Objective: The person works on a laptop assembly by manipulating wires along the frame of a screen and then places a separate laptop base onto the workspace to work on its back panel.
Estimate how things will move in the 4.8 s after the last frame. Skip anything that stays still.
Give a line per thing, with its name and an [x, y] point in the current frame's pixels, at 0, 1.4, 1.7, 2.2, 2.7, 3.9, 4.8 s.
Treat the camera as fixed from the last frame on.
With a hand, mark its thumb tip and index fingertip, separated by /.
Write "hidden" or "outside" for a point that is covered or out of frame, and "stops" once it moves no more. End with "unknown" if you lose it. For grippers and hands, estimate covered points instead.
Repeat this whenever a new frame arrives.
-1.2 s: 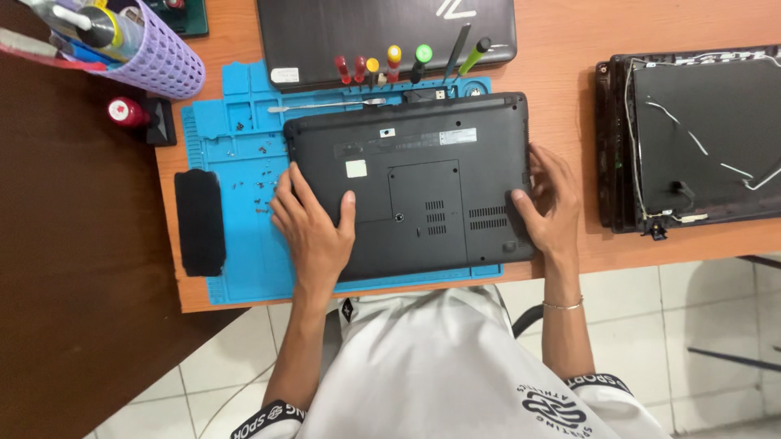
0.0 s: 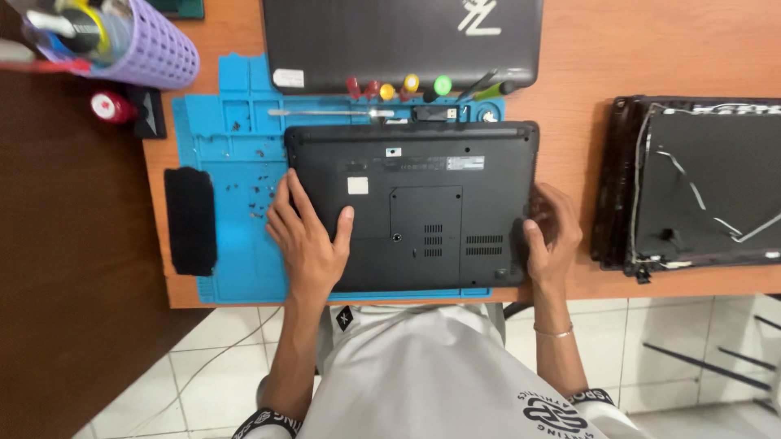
black upside-down laptop base: [411, 206] [412, 195] [410, 199] [409, 205] [409, 193] [407, 192] [414, 188]
left hand: [351, 211]/[291, 175] [342, 202]/[300, 167] [341, 212]/[293, 174] [344, 218]/[296, 184] [340, 204]/[294, 171] [337, 198]/[291, 164] [348, 215]/[348, 186]
right hand: [524, 217]/[537, 184] [511, 215]/[534, 174] [518, 218]/[538, 175] [518, 215]/[528, 180] [522, 202]/[532, 171] [496, 208]/[526, 167] [417, 236]/[417, 187]

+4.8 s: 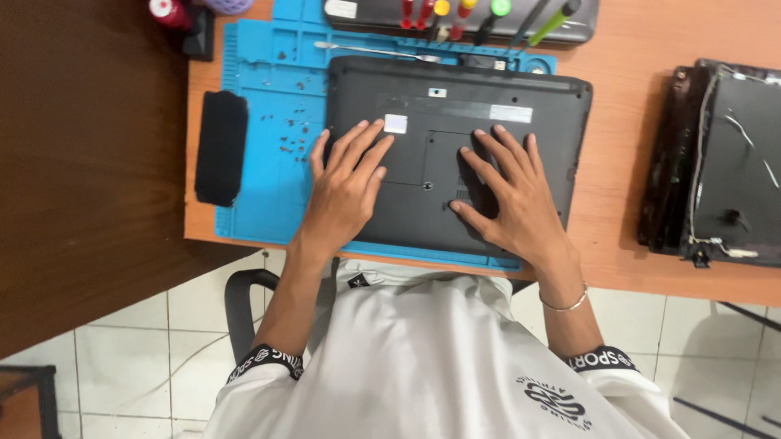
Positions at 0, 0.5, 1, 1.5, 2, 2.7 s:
left hand: [382, 173]/[389, 140] [332, 169]/[346, 143] [353, 149]/[368, 118] [377, 145]/[383, 107] [379, 150]/[383, 110] [390, 153]/[392, 111]
right hand: [453, 208]/[463, 152] [424, 189]/[422, 133] [437, 178]/[422, 108] [440, 178]/[417, 94] [455, 176]/[419, 79] [458, 178]/[426, 70]

